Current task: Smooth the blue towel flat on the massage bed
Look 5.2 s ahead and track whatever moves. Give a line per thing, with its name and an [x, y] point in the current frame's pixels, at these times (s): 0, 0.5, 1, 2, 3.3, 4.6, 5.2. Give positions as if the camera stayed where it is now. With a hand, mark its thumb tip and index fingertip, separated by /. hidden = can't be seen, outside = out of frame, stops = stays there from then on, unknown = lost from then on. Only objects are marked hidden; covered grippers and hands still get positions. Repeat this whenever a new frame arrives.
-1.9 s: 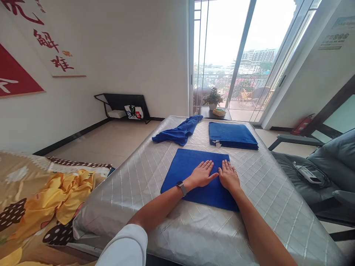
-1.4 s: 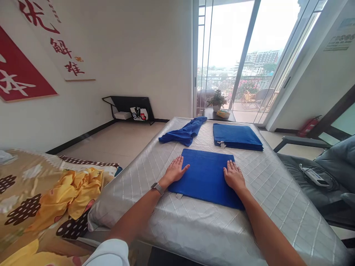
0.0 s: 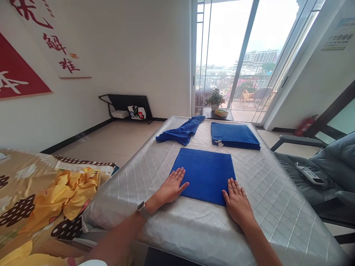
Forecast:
right hand: [224, 192]/[228, 181] [223, 181]/[226, 171] [223, 174]/[227, 165] [223, 173]/[227, 165] [224, 164]/[225, 157] [222, 159]/[226, 154] [222, 159]/[226, 154]

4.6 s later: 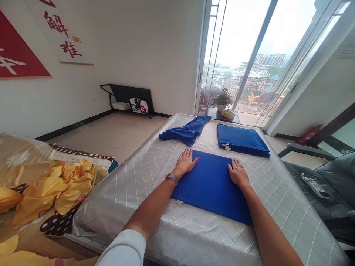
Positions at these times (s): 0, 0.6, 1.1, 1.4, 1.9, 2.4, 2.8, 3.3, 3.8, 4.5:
left hand: [199, 158]/[192, 150] [207, 155]/[197, 149] [233, 165]/[227, 159] [215, 160]/[208, 153] [198, 155]/[190, 149] [198, 155]/[191, 149] [198, 154]/[191, 147] [198, 156]/[197, 150] [234, 180]/[233, 171] [196, 167]/[191, 158]
right hand: [229, 165]/[233, 160] [229, 165]/[232, 159] [230, 166]/[232, 160] [230, 165]/[232, 159] [230, 165]/[232, 160] [229, 168]/[232, 162] [229, 172]/[232, 166] [235, 173]/[232, 174] stops

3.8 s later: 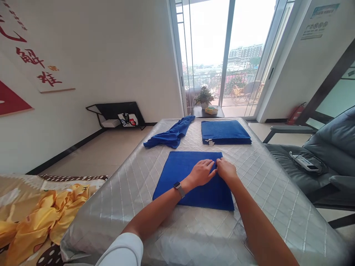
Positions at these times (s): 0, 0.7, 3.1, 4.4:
left hand: [216, 171]/[215, 163] [181, 167]/[176, 159] [221, 162]/[216, 157] [179, 163]/[172, 157]
right hand: [219, 165]/[217, 165] [219, 163]/[217, 164] [214, 169]/[212, 160] [223, 166]/[221, 167]

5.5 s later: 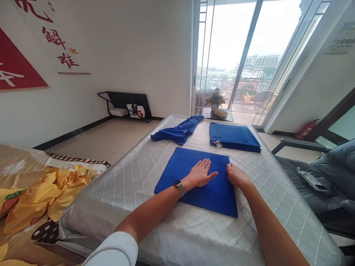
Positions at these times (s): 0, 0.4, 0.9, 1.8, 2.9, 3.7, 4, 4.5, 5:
left hand: [217, 173]/[211, 162] [180, 162]/[173, 155] [180, 162]/[174, 154] [226, 179]/[221, 167] [185, 168]/[180, 159] [220, 182]/[214, 168] [226, 180]/[220, 168] [181, 171]/[176, 160] [181, 170]/[175, 160]
right hand: [230, 171]/[227, 172] [230, 171]/[228, 172] [231, 174]/[226, 175] [224, 170]/[226, 173] [223, 172]/[225, 177] [224, 172]/[226, 177] [225, 173]/[226, 176] [224, 171]/[226, 177] [224, 174]/[227, 181]

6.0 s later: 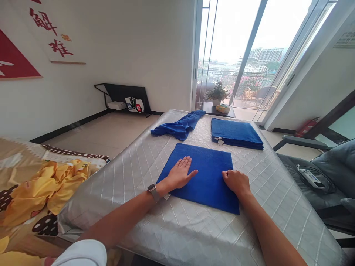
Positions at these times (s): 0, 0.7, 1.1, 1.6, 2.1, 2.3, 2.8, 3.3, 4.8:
left hand: [197, 172]/[192, 160] [184, 169]/[177, 156] [224, 185]/[218, 169] [196, 182]/[193, 167] [180, 184]/[176, 167] [187, 184]/[181, 168] [211, 194]/[209, 175] [172, 191]/[170, 173] [178, 191]/[173, 171]
right hand: [225, 171]/[228, 178] [226, 178]/[228, 185] [227, 179]/[228, 185] [227, 179]/[228, 186] [227, 186]/[230, 194] [228, 188]/[230, 196] [228, 188]/[230, 196] [229, 191]/[231, 200] [225, 185]/[228, 195]

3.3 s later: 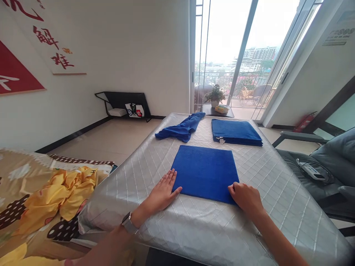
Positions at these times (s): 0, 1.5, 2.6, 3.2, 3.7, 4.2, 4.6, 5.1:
left hand: [181, 189]/[177, 172] [186, 188]/[180, 171] [209, 173]/[204, 161] [188, 168]/[182, 158] [188, 168]/[181, 158] [227, 168]/[220, 158] [211, 161]/[206, 153] [195, 157]/[188, 150]
right hand: [233, 186]/[235, 194] [229, 181]/[232, 190] [229, 172]/[231, 179] [227, 166]/[230, 172] [227, 163]/[229, 168] stops

